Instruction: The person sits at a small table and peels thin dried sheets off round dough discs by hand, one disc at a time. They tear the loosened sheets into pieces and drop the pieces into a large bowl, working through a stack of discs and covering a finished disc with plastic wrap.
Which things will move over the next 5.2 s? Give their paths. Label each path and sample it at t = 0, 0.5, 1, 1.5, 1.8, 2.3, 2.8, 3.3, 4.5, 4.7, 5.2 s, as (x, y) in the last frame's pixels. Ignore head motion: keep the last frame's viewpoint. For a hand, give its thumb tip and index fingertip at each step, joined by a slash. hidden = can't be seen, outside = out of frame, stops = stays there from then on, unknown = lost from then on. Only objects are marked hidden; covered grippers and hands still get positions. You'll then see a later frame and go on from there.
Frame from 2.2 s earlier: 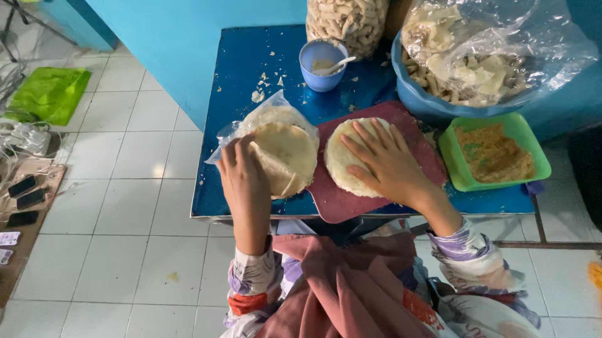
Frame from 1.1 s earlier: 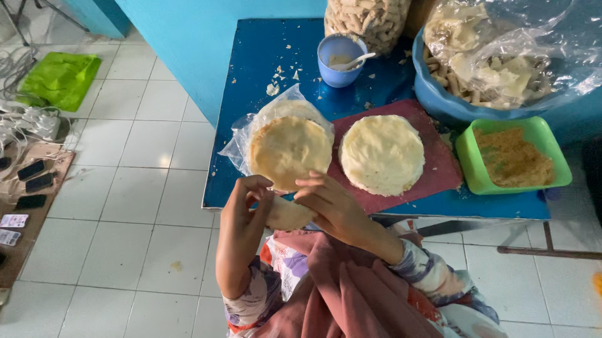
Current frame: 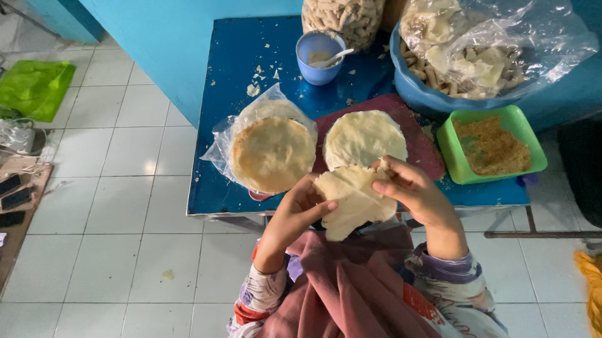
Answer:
thin round dough sheet: (354, 199) (364, 200) (360, 208) (352, 213) (362, 232) (354, 206) (368, 154) (367, 149) stops
left hand: (332, 201)/(331, 187) (344, 213)/(346, 190) (348, 204)/(346, 184) (357, 209)/(356, 200) (354, 211)/(354, 210) (333, 196)/(347, 192) (341, 157)/(330, 130) (345, 158)/(344, 135) (264, 159)/(241, 145) (267, 163)/(258, 146) (256, 160)/(236, 141)
right hand: (380, 184)/(373, 169) (380, 172)/(372, 170) (373, 179)/(362, 169) (358, 196)/(357, 191) (432, 151)/(438, 151) (378, 202)/(364, 179) (389, 138)/(391, 137) (388, 138)/(391, 108) (357, 149)/(381, 112) (372, 162)/(383, 135) (319, 215)/(308, 204)

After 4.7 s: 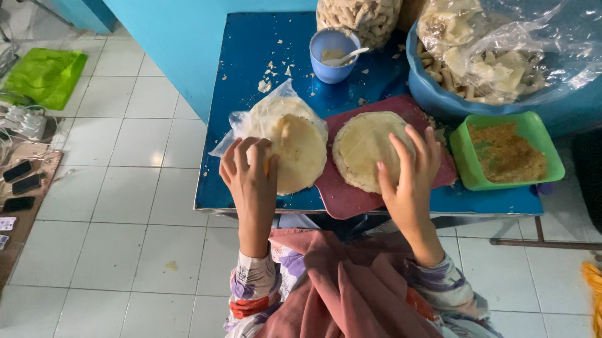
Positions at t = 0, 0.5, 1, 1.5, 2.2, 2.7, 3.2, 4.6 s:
stack of round dough sheets: (293, 153) (286, 154) (290, 152) (310, 151) (308, 134) (357, 179) (343, 179) (348, 165)
left hand: (275, 160)/(267, 143) (265, 157)/(245, 137) (259, 147)/(246, 131) (288, 182)/(302, 177) (302, 162)/(296, 144) (338, 200)/(349, 193) (331, 194)/(340, 187) (340, 206)/(355, 187)
right hand: (381, 164)/(394, 137) (325, 215)/(314, 204) (311, 172)/(296, 148) (309, 204)/(289, 182) (326, 186)/(325, 180) (270, 248)/(257, 245) (262, 258)/(248, 254) (355, 200)/(361, 190)

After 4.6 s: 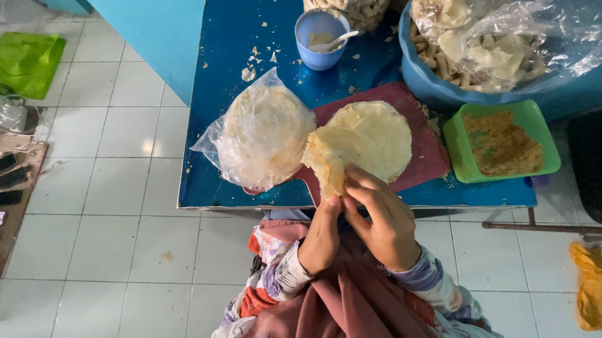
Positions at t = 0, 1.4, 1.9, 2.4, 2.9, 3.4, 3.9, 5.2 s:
stack of round dough sheets: (337, 160) (315, 167) (227, 168) (239, 168) (264, 166) (289, 150) (300, 156) (314, 157)
thin round dough sheet: hidden (378, 161) (431, 133) (366, 136) (366, 135) (363, 138) stops
left hand: (331, 198)/(347, 178) (275, 179)/(292, 155) (187, 189)/(201, 165) (198, 185)/(211, 161) (248, 182)/(239, 171) (251, 168)/(274, 141) (277, 199)/(293, 155) (323, 204)/(318, 161)
right hand: (346, 194)/(351, 184) (408, 128)/(403, 131) (469, 102)/(469, 89) (355, 170)/(351, 157) (347, 185)/(355, 173) (334, 173)/(337, 128) (316, 206)/(320, 189) (333, 203)/(336, 194)

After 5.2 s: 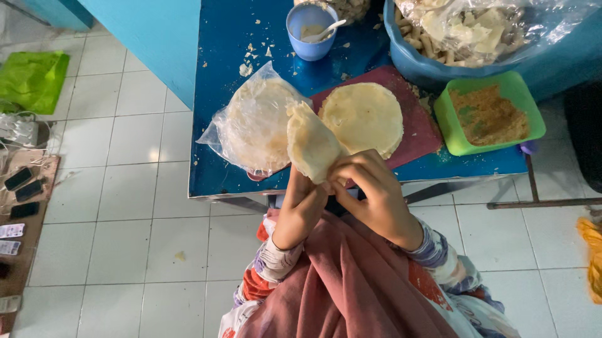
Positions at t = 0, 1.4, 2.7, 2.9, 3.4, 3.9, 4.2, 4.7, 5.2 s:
stack of round dough sheets: (313, 144) (332, 174) (268, 178) (275, 180) (288, 180) (293, 179) (302, 163) (297, 156) (288, 162)
thin round dough sheet: hidden (343, 146) (405, 118) (374, 64) (359, 121) stops
left hand: (325, 188)/(318, 148) (296, 164)/(295, 146) (251, 163)/(260, 156) (261, 168)/(266, 157) (277, 170)/(281, 163) (286, 173)/(284, 159) (290, 173)/(290, 150) (283, 179)/(280, 146) (270, 180)/(265, 159)
right hand: (334, 185)/(336, 175) (362, 142)/(362, 134) (414, 83)/(406, 82) (378, 87)/(372, 76) (346, 152)/(360, 142) (369, 153)/(371, 148) (344, 140)/(338, 106) (401, 143)/(399, 134) (388, 150)/(387, 139)

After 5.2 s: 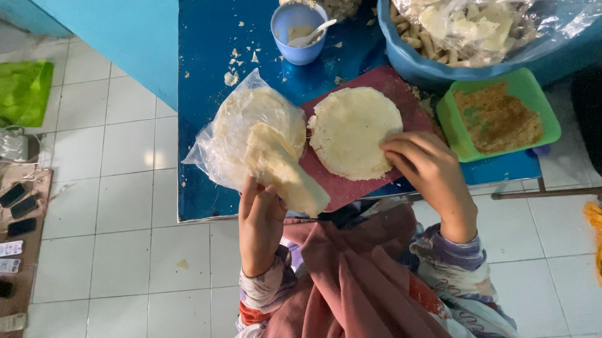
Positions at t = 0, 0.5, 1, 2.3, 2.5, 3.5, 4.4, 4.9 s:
stack of round dough sheets: (284, 171) (283, 171) (279, 170) (316, 163) (320, 164) (329, 195) (337, 192) (325, 205)
left hand: (266, 191)/(260, 169) (264, 189)/(266, 166) (261, 189)/(262, 163) (326, 196)/(314, 159) (330, 196)/(316, 160) (326, 194)/(321, 172) (349, 208)/(327, 163) (306, 208)/(307, 176)
right hand: (388, 155)/(387, 145) (385, 160)/(380, 147) (388, 162)/(386, 153) (339, 201)/(343, 185) (341, 196)/(346, 187) (356, 178)/(347, 165) (347, 174)/(341, 166) (369, 192)/(364, 174)

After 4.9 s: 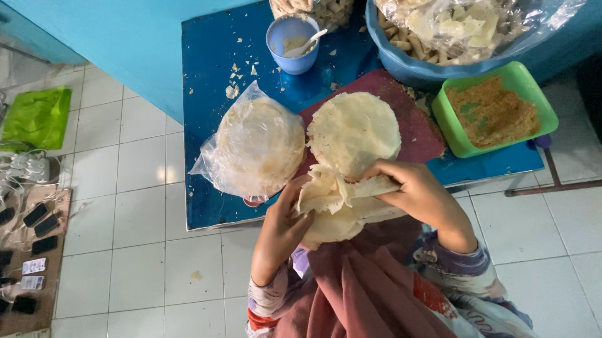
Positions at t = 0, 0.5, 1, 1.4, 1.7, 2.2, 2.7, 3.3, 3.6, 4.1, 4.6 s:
stack of round dough sheets: (329, 208) (316, 197) (316, 198) (318, 207) (330, 222) (316, 226) (323, 222) (327, 220) (328, 221) (329, 219) (325, 202)
thin round dough sheet: (369, 189) (345, 180) (344, 165) (357, 179) (404, 192) (429, 157) (411, 130) (364, 118) (363, 123) (360, 129) (359, 134)
left hand: (311, 213)/(310, 181) (296, 193)/(292, 168) (305, 202)/(291, 169) (303, 213)/(303, 180) (324, 229)/(339, 200) (319, 225)/(328, 215) (327, 224)/(337, 209) (330, 221)/(339, 205) (332, 221)/(342, 208) (332, 219)/(339, 202) (313, 194)/(321, 173)
right hand: (372, 194)/(367, 176) (348, 202)/(334, 174) (364, 178)/(351, 165) (371, 192)/(367, 174) (405, 183)/(403, 171) (419, 159)/(419, 145) (403, 95)/(403, 95) (350, 139)/(349, 133) (337, 135)/(340, 133) (332, 152)/(342, 146) (337, 148)/(324, 110)

